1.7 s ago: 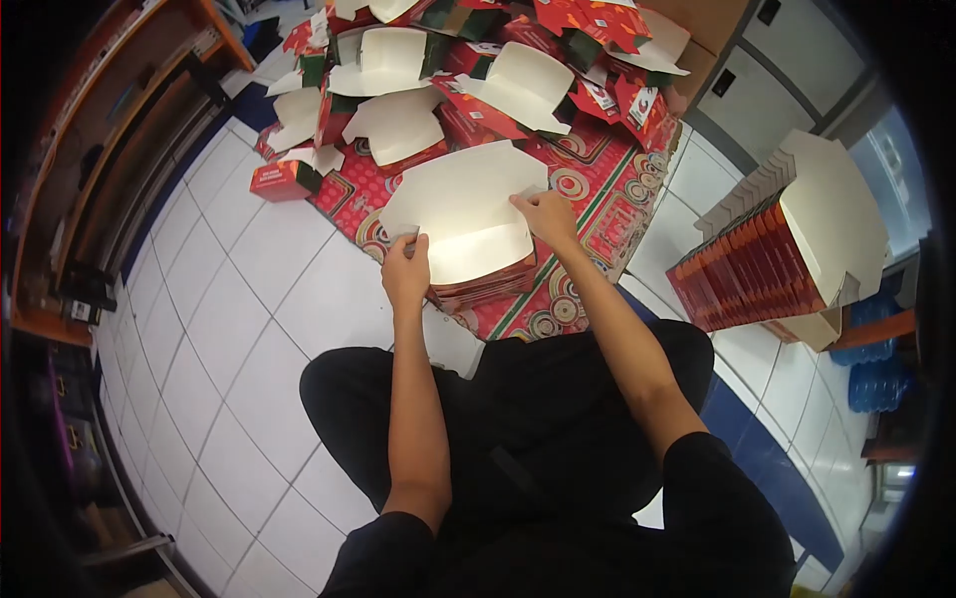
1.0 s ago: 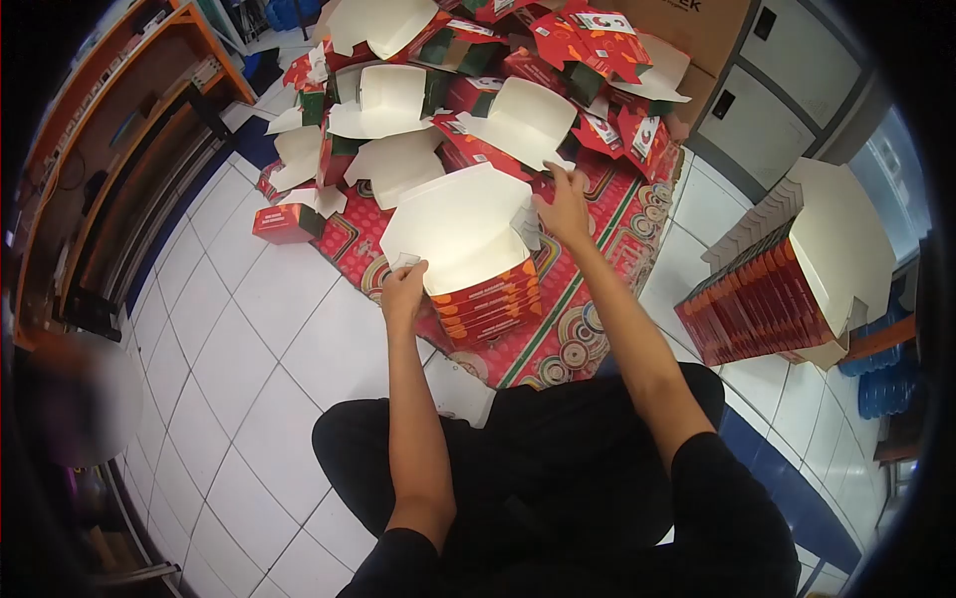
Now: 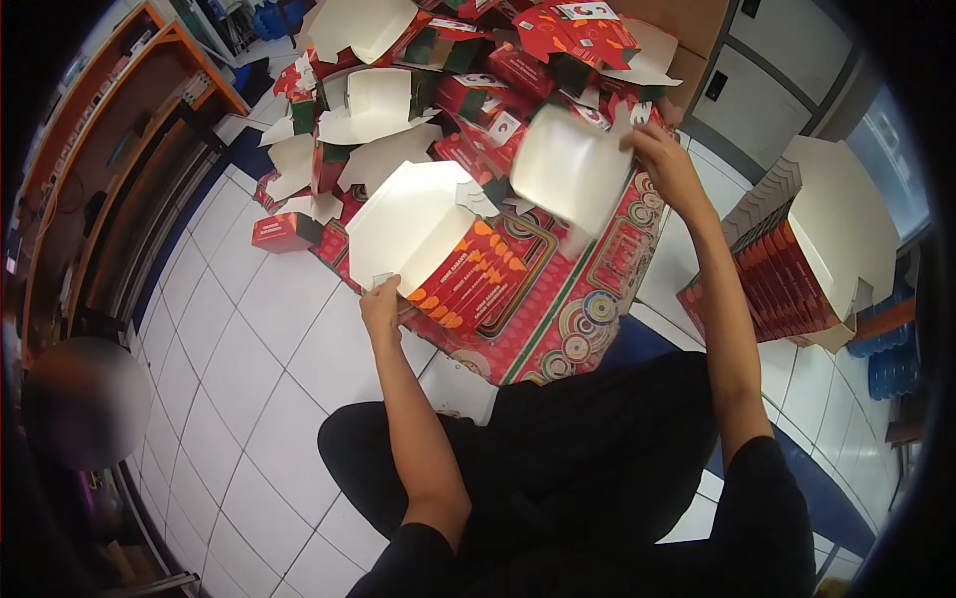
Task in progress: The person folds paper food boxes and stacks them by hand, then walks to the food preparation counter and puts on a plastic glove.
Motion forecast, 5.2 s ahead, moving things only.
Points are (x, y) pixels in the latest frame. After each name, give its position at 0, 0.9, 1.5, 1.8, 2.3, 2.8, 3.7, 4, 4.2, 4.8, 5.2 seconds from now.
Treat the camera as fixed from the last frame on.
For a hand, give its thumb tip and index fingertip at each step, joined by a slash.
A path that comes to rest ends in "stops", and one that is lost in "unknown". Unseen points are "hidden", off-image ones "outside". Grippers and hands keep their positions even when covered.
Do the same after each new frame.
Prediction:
stack of nested red paper boxes: (445, 262) (458, 289) (488, 315) (508, 331) (517, 329) (517, 324) (529, 300) (543, 299) (558, 332) stops
red paper food box, white inside: (568, 164) (594, 269) (587, 273) (504, 290) (513, 298) (514, 300) (525, 290) (536, 294) (549, 298) hidden hidden
red paper food box, white inside: hidden (461, 168) (461, 168) (461, 168) (461, 168) (461, 168) (478, 172) (466, 160) (456, 193) (566, 260) (550, 287)
left hand: (396, 275)/(399, 284) (403, 282)/(395, 283) (452, 297)/(446, 296) (449, 298)/(451, 298) (451, 298)/(449, 287) (450, 296)/(451, 292) (462, 184)/(483, 158) (455, 162)/(438, 130) (474, 183)/(448, 130) (579, 329)/(616, 310) (429, 319)/(449, 315)
right hand: (641, 152)/(624, 142) (623, 287)/(627, 290) (643, 244)/(629, 226) (553, 244)/(556, 232) (569, 256)/(563, 259) (567, 252)/(567, 252) (598, 250)/(608, 257) (607, 241)/(612, 252) (591, 245)/(574, 247) (646, 237)/(614, 230) (615, 245)/(596, 226)

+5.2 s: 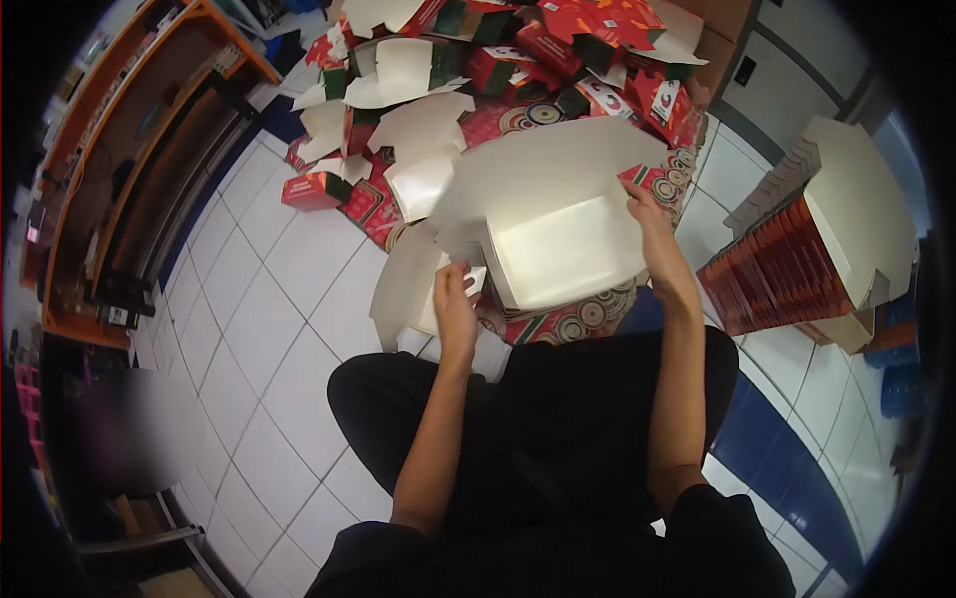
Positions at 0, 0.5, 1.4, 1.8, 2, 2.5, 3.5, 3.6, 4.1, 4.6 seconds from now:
stack of nested red paper boxes: (560, 299) (538, 290) (538, 295) (547, 291) (556, 294) (574, 298) (574, 298) (574, 298) (544, 287) (545, 281)
red paper food box, white inside: (565, 244) (541, 249) (541, 259) (546, 259) (545, 273) (508, 293) hidden hidden hidden hidden
red paper food box, white inside: (415, 289) (415, 289) (419, 291) (415, 279) (416, 310) (396, 308) (578, 239) (567, 243) (542, 248) (546, 256)
left hand: (447, 269)/(467, 267) (474, 258)/(478, 246) (458, 272)/(455, 267) (441, 317)/(433, 319) (392, 334)/(388, 334) (395, 346)/(393, 340) (520, 305)/(541, 292) (511, 289)/(513, 265) (473, 240)/(477, 233) (472, 239)/(480, 232)
right hand: (628, 205)/(612, 188) (596, 203)/(589, 184) (592, 214)/(600, 219) (608, 209)/(613, 210) (581, 230)/(584, 232) (492, 375)/(482, 343) (670, 200)/(637, 188) (637, 205)/(641, 189) (598, 212)/(609, 219) (611, 225)/(604, 220)

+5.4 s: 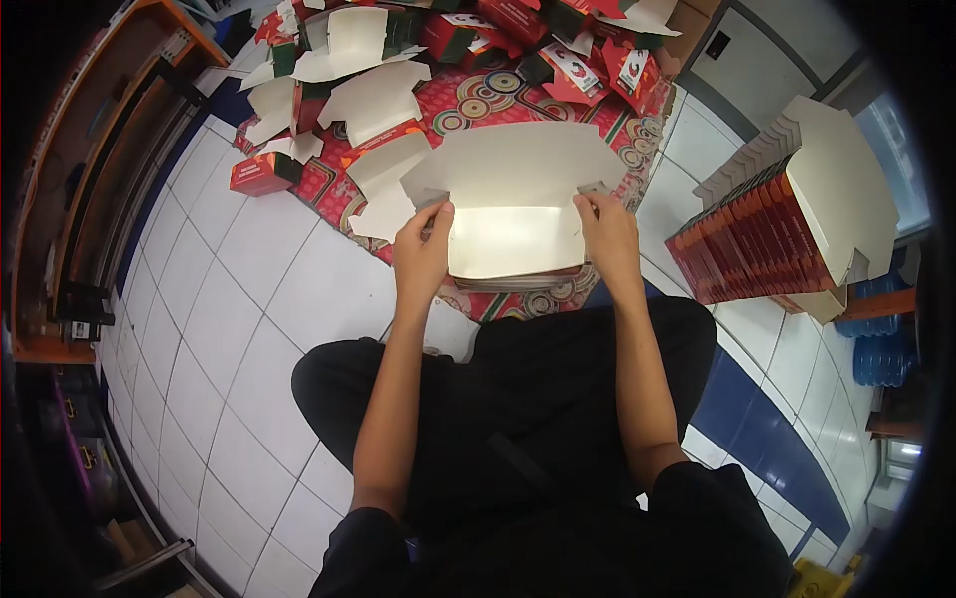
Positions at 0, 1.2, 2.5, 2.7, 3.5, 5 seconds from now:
stack of nested red paper boxes: (515, 262) (509, 225) (511, 233) (513, 234) (508, 230) (506, 255)
red paper food box, white inside: (514, 232) (510, 184) (512, 192) (512, 193) (510, 209) hidden
red paper food box, white inside: (388, 179) (388, 179) (388, 179) (388, 179) (377, 183) (505, 207)
left hand: (451, 207)/(446, 204) (445, 176)/(452, 170) (442, 182)/(451, 175) (444, 181)/(452, 172) (327, 172)/(325, 153) (429, 203)/(435, 197)
right hand: (579, 197)/(583, 206) (549, 251)/(593, 198) (545, 279)/(581, 218) (547, 280)/(585, 220) (574, 289)/(597, 244) (568, 168)/(570, 165)

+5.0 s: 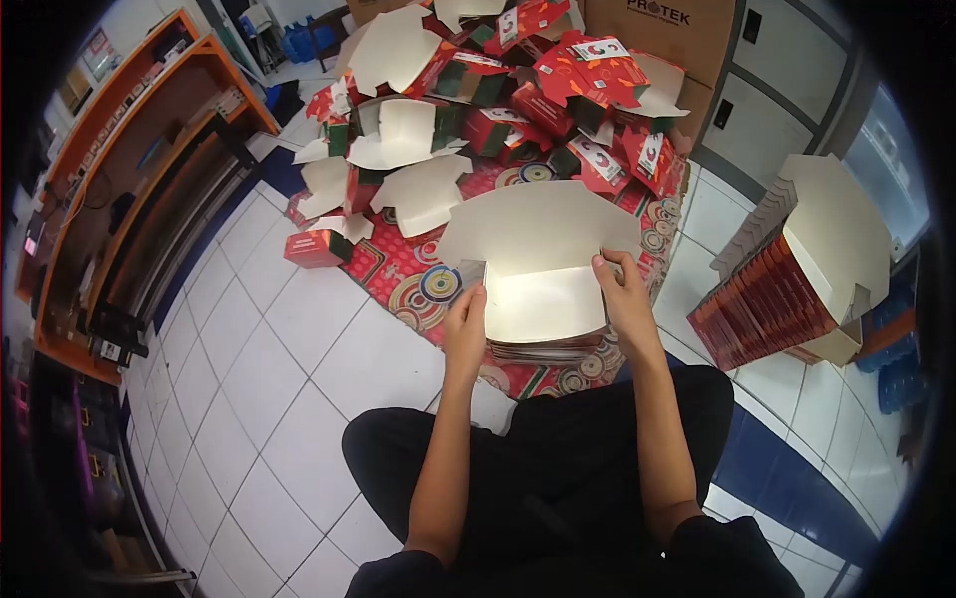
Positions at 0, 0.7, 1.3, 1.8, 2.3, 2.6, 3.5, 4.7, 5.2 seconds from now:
stack of nested red paper boxes: (544, 336) (553, 338) (547, 333) (544, 315) (544, 315) (544, 315) (547, 336) (538, 317) (583, 245)
red paper food box, white inside: (423, 194) (423, 194) (423, 194) (419, 200) (365, 232) (522, 321) (548, 299) (545, 300) (586, 211)
left hand: (478, 290)/(482, 285) (496, 302)/(489, 286) (442, 292)/(454, 294) (411, 250)/(401, 244) (343, 311)/(337, 305) (441, 389)/(443, 378) (478, 292)/(479, 282) (458, 303)/(477, 304) (533, 262)/(555, 262)
right hand: (596, 260)/(597, 255) (612, 284)/(608, 277) (599, 277)/(608, 281) (552, 307)/(553, 294) (615, 316)/(614, 277) (602, 305)/(592, 276) (611, 271)/(612, 265) (635, 300)/(623, 302) (707, 260)/(684, 264)

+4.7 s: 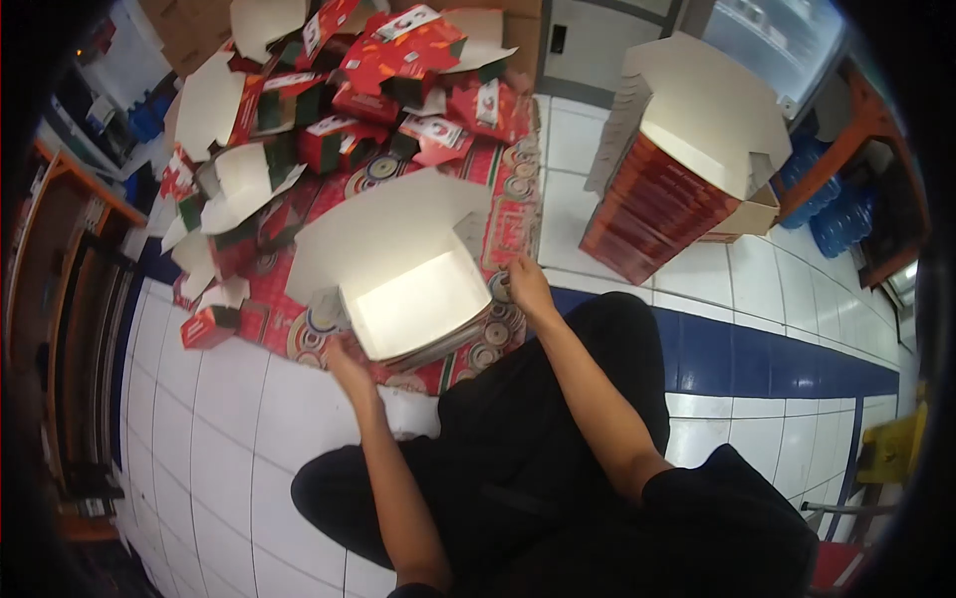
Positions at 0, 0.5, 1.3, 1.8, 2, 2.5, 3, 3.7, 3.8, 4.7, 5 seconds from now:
stack of nested red paper boxes: (418, 311) (406, 233) (696, 73) (715, 94) (717, 91) (727, 107) (711, 115) (734, 108) stops
red paper food box, white inside: (414, 295) (393, 200) outside (737, 40) (740, 40) (753, 68) (736, 68) (757, 56) (757, 56) (757, 56) hidden
red paper food box, white inside: (376, 63) (376, 63) (376, 63) (376, 63) (376, 63) (376, 63) (376, 63) (376, 63) (376, 63) (338, 269) (364, 320)
left hand: (337, 331)/(357, 323) (368, 270)/(398, 257) (629, 60)/(648, 77) (649, 58)/(657, 69) (650, 56)/(658, 68) (653, 59)/(674, 71) (644, 83)/(651, 97) (590, 79)/(593, 84) (506, 103)/(497, 105) (389, 277)/(375, 269) (426, 302)/(411, 291)
right hand: (511, 254)/(501, 260) (553, 192)/(536, 204) (781, 140)/(753, 143) (782, 154)/(750, 160) (786, 150)/(753, 158) (791, 157)/(756, 155) (756, 171)/(744, 180) (764, 212)/(799, 202) (646, 266)/(669, 236) (498, 211)/(507, 189) (435, 68)/(437, 93)

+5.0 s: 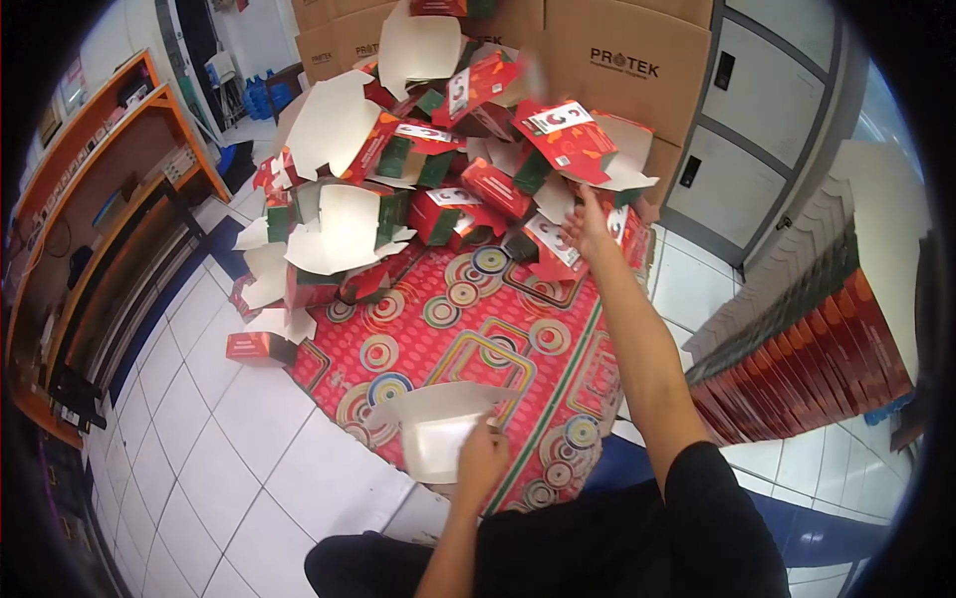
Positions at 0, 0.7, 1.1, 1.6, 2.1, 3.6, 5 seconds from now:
red paper food box, white inside: (445, 443) (485, 475) (485, 475) (482, 471) (483, 473) (479, 497) hidden
red paper food box, white inside: (568, 139) (571, 343) (492, 502) (480, 418) (477, 433) (476, 456) hidden
red paper food box, white inside: (261, 347) (261, 347) (261, 347) (261, 347) (261, 347) (261, 347) (453, 461)
left hand: (508, 434)/(494, 415) (458, 432)/(438, 388) (445, 474)/(441, 447) (422, 405)/(429, 397) (435, 439)/(437, 441) (328, 438)/(331, 443) (521, 528)/(540, 491)
right hand: (584, 182)/(572, 205) (707, 362)/(711, 401) (600, 477)/(586, 535) (538, 387)/(540, 384) (519, 397)/(523, 399) (517, 417)/(522, 415) (539, 463)/(513, 448)

